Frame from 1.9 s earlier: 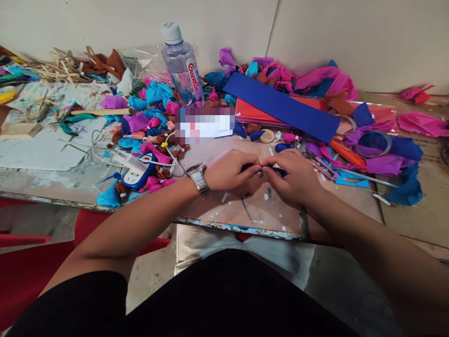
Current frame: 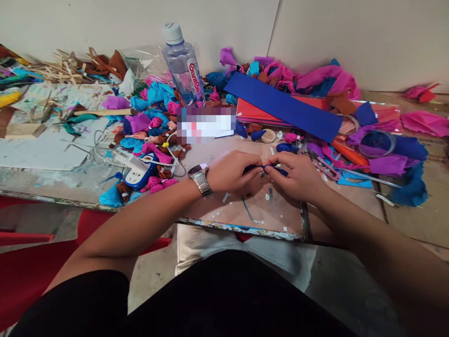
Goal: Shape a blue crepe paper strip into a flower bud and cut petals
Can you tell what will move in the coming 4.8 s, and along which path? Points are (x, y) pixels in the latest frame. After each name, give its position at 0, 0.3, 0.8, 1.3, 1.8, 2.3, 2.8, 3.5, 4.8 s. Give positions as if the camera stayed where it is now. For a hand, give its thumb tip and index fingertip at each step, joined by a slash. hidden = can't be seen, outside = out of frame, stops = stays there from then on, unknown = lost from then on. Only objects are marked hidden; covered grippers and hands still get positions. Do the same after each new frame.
narrow dark blue crepe paper strip: (265, 168) (264, 168) (262, 170) (255, 176) (254, 176) (259, 167) (261, 165) stops
left hand: (263, 171)/(258, 175) (262, 172)/(256, 177) (264, 173)/(256, 184) (265, 172)/(262, 182) (266, 172)/(261, 179) (266, 174)/(263, 174) (255, 165)/(258, 161) (253, 164)/(256, 157) (249, 173)/(256, 172)
right hand: (267, 169)/(264, 170) (267, 170)/(265, 170) (265, 171)/(263, 169) (266, 170)/(262, 169) (266, 169)/(261, 168) (267, 167)/(263, 160) (268, 165)/(265, 160) (272, 162)/(268, 160) (269, 165)/(266, 164)

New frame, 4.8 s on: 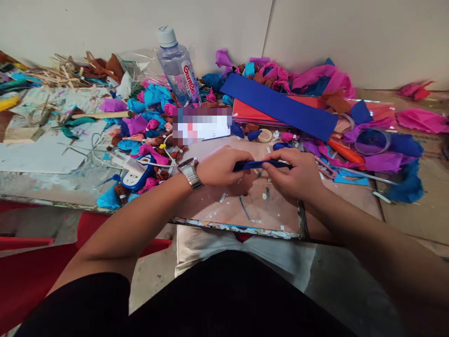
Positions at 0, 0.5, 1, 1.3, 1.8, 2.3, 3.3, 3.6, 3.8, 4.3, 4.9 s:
narrow dark blue crepe paper strip: (258, 164) (258, 164) (257, 167) (258, 164) (260, 158) (259, 159) (257, 170) (257, 169) (255, 170) (242, 176) (244, 176)
left hand: (246, 173)/(252, 172) (253, 171)/(253, 173) (256, 174)/(255, 176) (251, 169)/(253, 175) (236, 165)/(250, 168) (234, 159)/(250, 159) (259, 173)/(255, 182) (260, 171)/(255, 181) (261, 174)/(256, 181) (261, 165)/(256, 180) (259, 178)/(254, 182)
right hand: (265, 165)/(263, 164) (266, 164)/(263, 163) (263, 168)/(259, 167) (266, 164)/(263, 163) (273, 156)/(272, 155) (272, 158)/(269, 156) (261, 171)/(259, 172) stops

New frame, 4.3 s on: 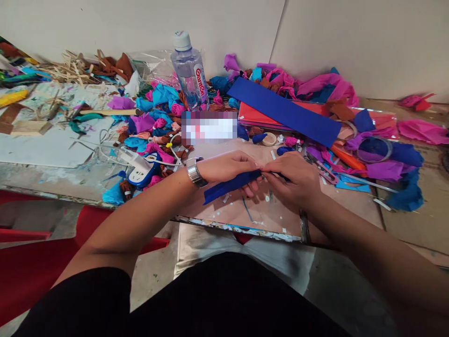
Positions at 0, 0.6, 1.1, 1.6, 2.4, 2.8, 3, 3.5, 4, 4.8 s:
narrow dark blue crepe paper strip: (247, 178) (249, 178) (261, 170) (253, 174) (268, 167) (271, 166) (270, 166) (260, 166) (267, 168) (273, 167)
left hand: (266, 168)/(261, 182) (264, 180)/(259, 184) (264, 176)/(257, 184) (266, 173)/(260, 181) (269, 166)/(258, 179) (267, 168)/(256, 176) (268, 169)/(258, 176) (267, 172)/(261, 179) (273, 169)/(260, 179) (267, 170)/(262, 173)

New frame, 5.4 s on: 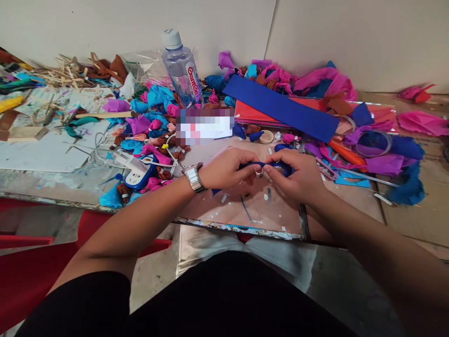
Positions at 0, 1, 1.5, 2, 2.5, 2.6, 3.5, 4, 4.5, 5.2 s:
narrow dark blue crepe paper strip: (263, 165) (259, 168) (259, 168) (255, 171) (248, 179) (249, 177) (270, 164) (265, 164) (262, 166) (257, 172)
left hand: (264, 169)/(257, 179) (264, 180)/(261, 183) (263, 176)/(259, 183) (266, 177)/(261, 182) (266, 172)/(257, 179) (264, 171)/(257, 178) (256, 166)/(257, 167) (260, 166)/(258, 171) (262, 169)/(258, 178) (262, 171)/(259, 185)
right hand: (266, 167)/(265, 166) (263, 171)/(259, 168) (263, 169)/(259, 170) (262, 172)/(258, 172) (262, 173)/(258, 171) (263, 171)/(259, 169) (264, 166)/(264, 167) (263, 166)/(263, 166) (267, 165)/(268, 167) (261, 170)/(259, 171)

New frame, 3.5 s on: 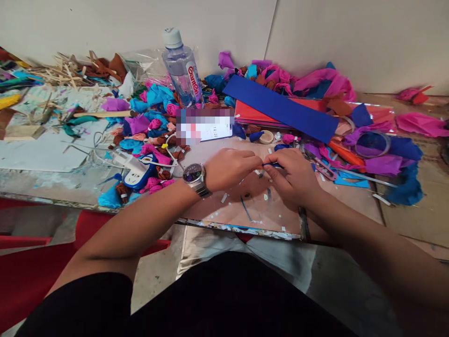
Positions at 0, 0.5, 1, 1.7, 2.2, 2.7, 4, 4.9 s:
narrow dark blue crepe paper strip: (270, 165) (265, 164) (262, 166) (257, 172) (260, 164) (257, 170) (253, 174) (270, 166)
left hand: (256, 166)/(257, 167) (260, 166)/(258, 172) (262, 169)/(258, 179) (262, 172)/(259, 185) (256, 166)/(256, 178) (259, 178)/(258, 184) (266, 172)/(257, 181) (259, 165)/(257, 166)

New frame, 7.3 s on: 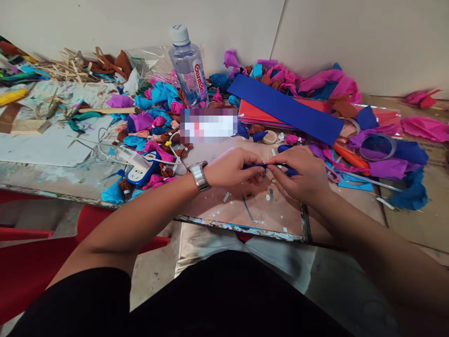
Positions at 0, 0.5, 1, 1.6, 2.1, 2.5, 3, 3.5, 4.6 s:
narrow dark blue crepe paper strip: (265, 166) (257, 173) (275, 166) (274, 164) (271, 164) (271, 167) (269, 164) (269, 168) (271, 170)
left hand: (267, 171)/(265, 179) (272, 166)/(266, 178) (269, 167)/(264, 175) (268, 167)/(265, 167) (266, 167)/(265, 171) (267, 168)/(266, 173) (267, 171)/(264, 175) stops

